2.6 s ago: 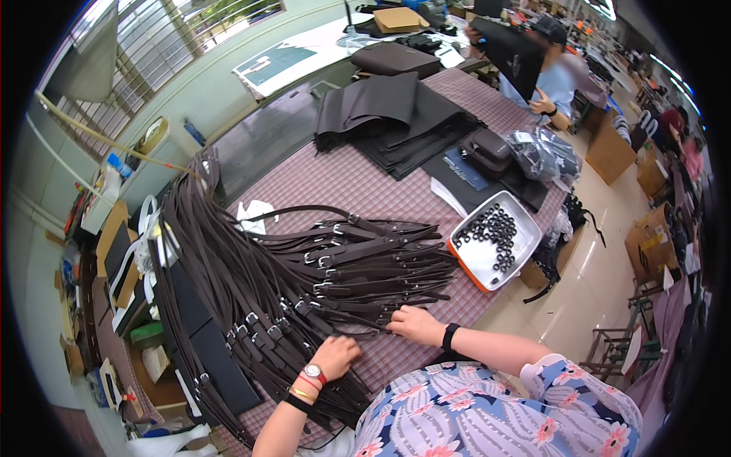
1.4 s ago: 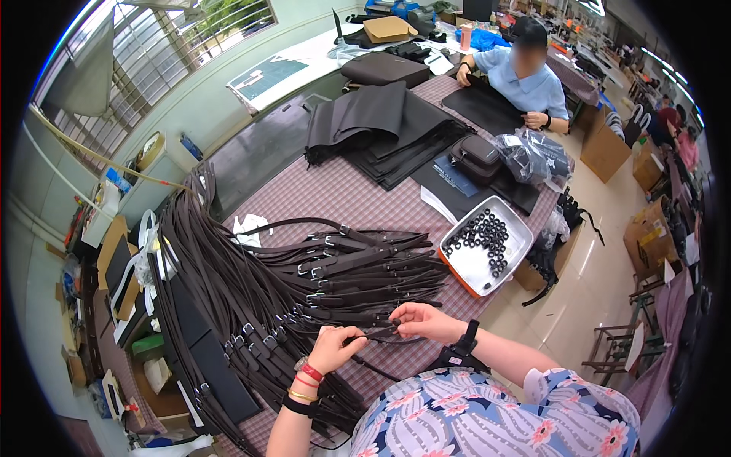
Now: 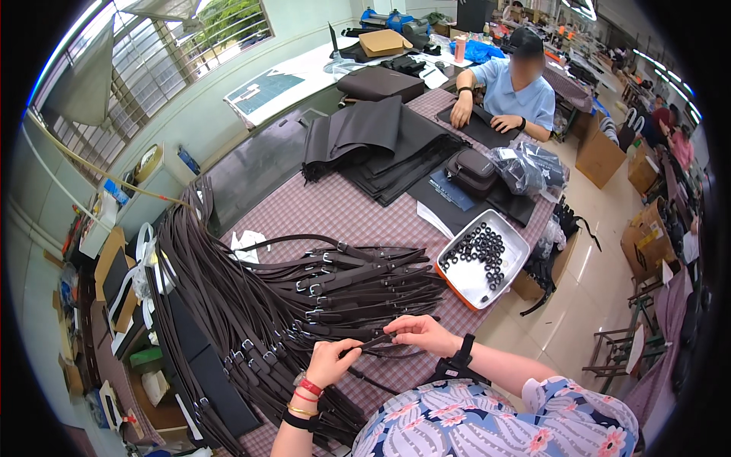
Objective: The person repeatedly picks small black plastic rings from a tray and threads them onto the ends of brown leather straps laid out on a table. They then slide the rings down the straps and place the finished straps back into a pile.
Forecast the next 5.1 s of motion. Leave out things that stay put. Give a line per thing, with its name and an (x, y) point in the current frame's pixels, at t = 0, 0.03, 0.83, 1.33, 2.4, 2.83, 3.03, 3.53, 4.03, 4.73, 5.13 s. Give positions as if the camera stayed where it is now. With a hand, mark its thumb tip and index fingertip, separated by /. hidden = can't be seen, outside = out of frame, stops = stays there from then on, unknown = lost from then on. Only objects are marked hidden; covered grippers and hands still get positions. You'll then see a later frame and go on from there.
brown leather strap with buckle: (370, 343) (370, 343) (359, 346) (358, 348) (355, 348) (359, 350) (358, 348) (358, 341) (366, 302) (362, 297) (362, 297)
brown leather strap with buckle: hidden hidden hidden hidden hidden hidden hidden hidden hidden (316, 382) (327, 351)
small black plastic ring: (389, 336) (390, 336) (370, 341) (363, 349) hidden hidden hidden hidden hidden hidden hidden
left hand: (358, 352)/(359, 345) (357, 351)/(358, 344) (351, 350)/(354, 351) (352, 351)/(353, 351) (349, 351)/(354, 347) (355, 351)/(358, 348) (345, 356)/(348, 347) (358, 361)/(352, 360) (359, 359)/(354, 356) (344, 409)/(341, 398) (328, 418)/(328, 408)
right hand: (397, 338)/(386, 330) (397, 339)/(387, 329) (376, 346)/(368, 333) (370, 355)/(363, 341) (357, 358)/(354, 347) (360, 356)/(362, 345) (369, 355)/(371, 343) (387, 350)/(386, 343) (423, 314)/(415, 307) (321, 388)/(326, 378) (346, 361)/(345, 357)

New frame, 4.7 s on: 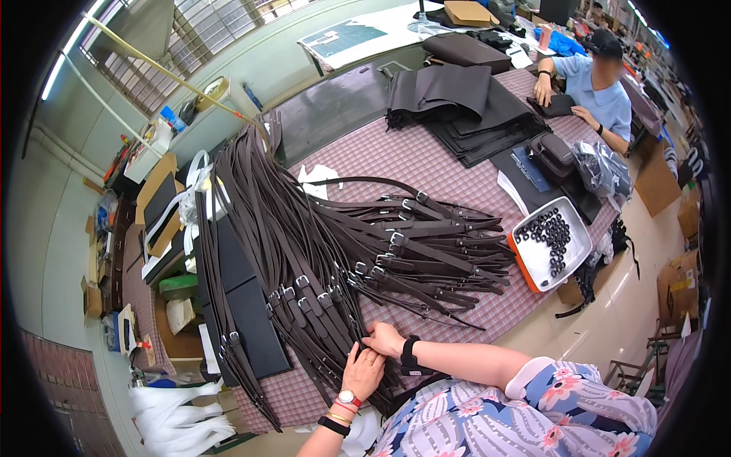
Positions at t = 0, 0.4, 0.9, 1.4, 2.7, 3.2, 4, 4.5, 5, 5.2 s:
brown leather strap with buckle: (359, 334) (380, 302) (378, 315) (385, 323) (388, 302) (402, 322) (409, 300) (411, 312) (394, 332) (393, 334)
small black plastic ring: hidden hidden hidden hidden (425, 300) (416, 307) (402, 308) hidden hidden hidden
left hand: (383, 367)/(383, 354) (364, 373)/(366, 363) (400, 353)/(402, 332) (432, 346)/(425, 339) (382, 319)/(393, 323) (387, 332)/(390, 349) (392, 319)/(402, 315) (404, 317)/(408, 322) (397, 339)/(393, 340) (400, 340)/(395, 343)
right hand: (363, 340)/(369, 331) (397, 317)/(396, 312) (409, 340)/(405, 349) (515, 279)/(512, 275) (425, 311)/(419, 290) (419, 315)/(407, 301) (398, 316)/(392, 310) (427, 314)/(420, 282) (409, 343)/(403, 325) (408, 345)/(401, 330)

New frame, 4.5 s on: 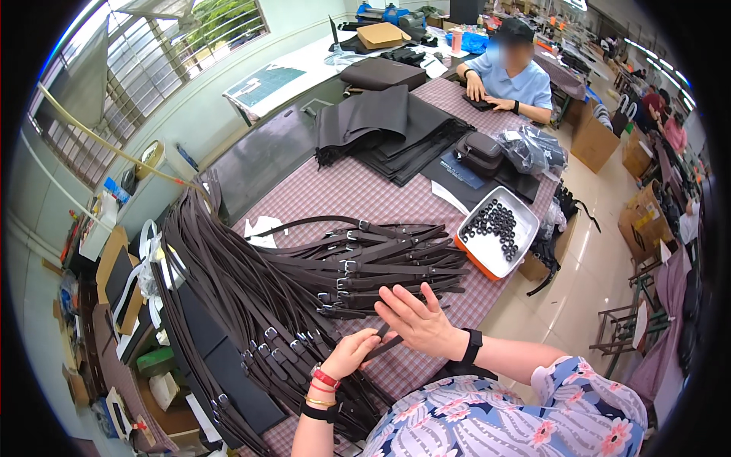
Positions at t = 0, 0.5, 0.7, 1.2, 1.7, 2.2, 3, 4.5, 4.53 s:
brown leather strap with buckle: (382, 332) (372, 355) (371, 357) (378, 350) (383, 331) (394, 349) (383, 315) (392, 356) (392, 356)
left hand: (377, 339)/(382, 343) (376, 360)/(373, 363) (379, 361)/(376, 365) (375, 346)/(379, 340) (331, 358)/(359, 372) (398, 337)/(397, 353) (381, 327)/(390, 329) (383, 360)/(390, 369) (384, 360)/(391, 369)
right hand: (396, 330)/(379, 303) (389, 361)/(377, 346) (388, 363)/(377, 351) (386, 358)/(380, 342) (412, 325)/(415, 315) (409, 355)/(405, 346) (488, 258)/(492, 255) (408, 361)/(397, 345) (408, 361)/(397, 345)

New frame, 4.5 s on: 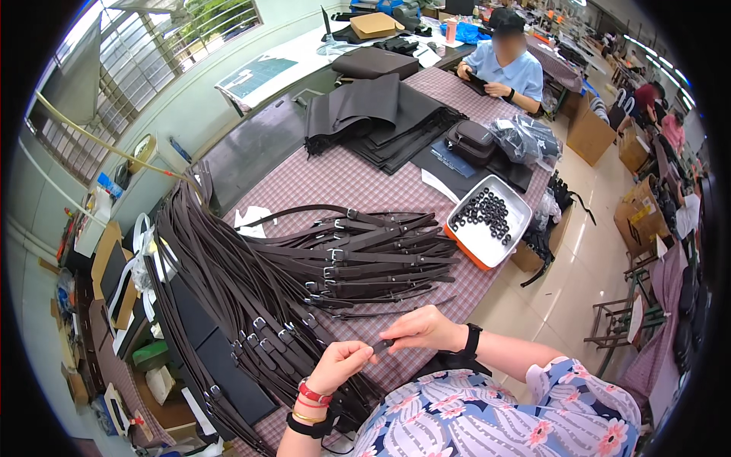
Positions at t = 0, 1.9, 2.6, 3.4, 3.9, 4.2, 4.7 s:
brown leather strap with buckle: (379, 346) (374, 339) (379, 328) (375, 309) stops
brown leather strap with buckle: hidden hidden hidden (328, 336) (339, 330) (391, 351) (409, 364)
left hand: (370, 350)/(377, 359) (370, 342)/(379, 334) (371, 337)/(374, 325) (333, 382)/(333, 368) (393, 356)/(393, 334) (389, 337)/(389, 339) (406, 371)/(406, 362)
right hand: (395, 352)/(383, 335) (381, 346)/(372, 332) (392, 335)/(394, 326) (353, 357)/(350, 349) (379, 353)/(368, 354) (408, 355)/(400, 353) (421, 367)/(413, 367)

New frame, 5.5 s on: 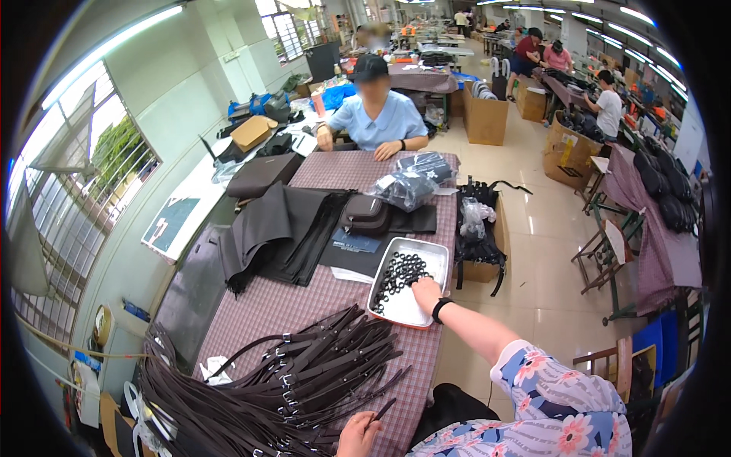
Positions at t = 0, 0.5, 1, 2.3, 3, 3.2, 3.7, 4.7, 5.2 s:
brown leather strap with buckle: (384, 410) (339, 421) (356, 427) (365, 433) (361, 424) (357, 429) (368, 428) (363, 427) (351, 411)
small black plastic ring: hidden (390, 325) (363, 417) hidden hidden hidden hidden hidden hidden
left hand: (373, 420)/(374, 417) (349, 417)/(359, 418) (354, 433)/(364, 437) (364, 437)/(369, 440) (369, 427)/(371, 427) (362, 432)/(367, 430) (367, 433)/(372, 427) (365, 431)/(365, 424) (317, 428)/(320, 422)
right hand: (417, 290)/(418, 290) (394, 332)/(388, 322) (373, 420)/(360, 415) (371, 440)/(362, 433) (373, 430)/(366, 422) (374, 435)/(364, 428) (372, 435)/(368, 429) (366, 434)/(357, 426) (387, 388)/(381, 385)

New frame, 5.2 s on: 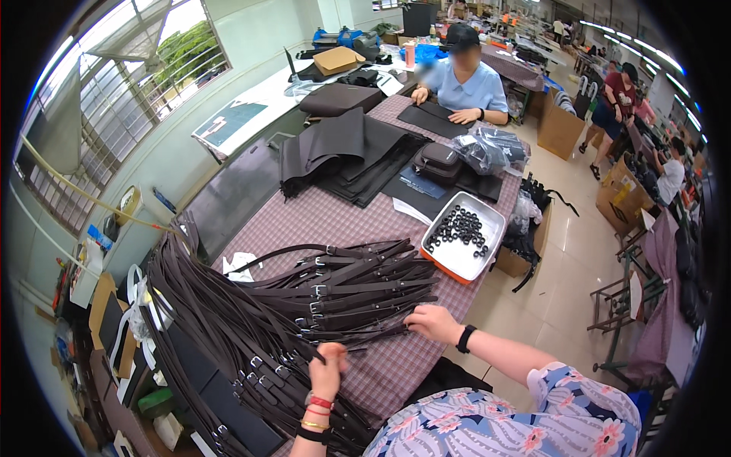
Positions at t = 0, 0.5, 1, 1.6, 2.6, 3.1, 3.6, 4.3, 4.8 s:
brown leather strap with buckle: (371, 340) (383, 357) (377, 345) (373, 344) (381, 355) (369, 359) (376, 360) (363, 368) (359, 361)
small black plastic ring: hidden hidden hidden (435, 267) (392, 343) hidden hidden hidden hidden
left hand: (334, 348)/(337, 344) (381, 350)/(392, 370) (371, 354)/(372, 350) (368, 353)/(368, 349) (370, 365)/(371, 364) (369, 360)/(370, 364) (376, 362)/(377, 365) (359, 370)/(366, 363) (358, 363)/(362, 360)
right hand: (411, 330)/(408, 324) (391, 345)/(385, 345) (423, 290)/(422, 290) (439, 273)/(434, 267) (399, 347)/(389, 340) (371, 366)/(376, 354) (383, 362)/(381, 354) (370, 376)/(360, 364) (364, 369)/(359, 358)

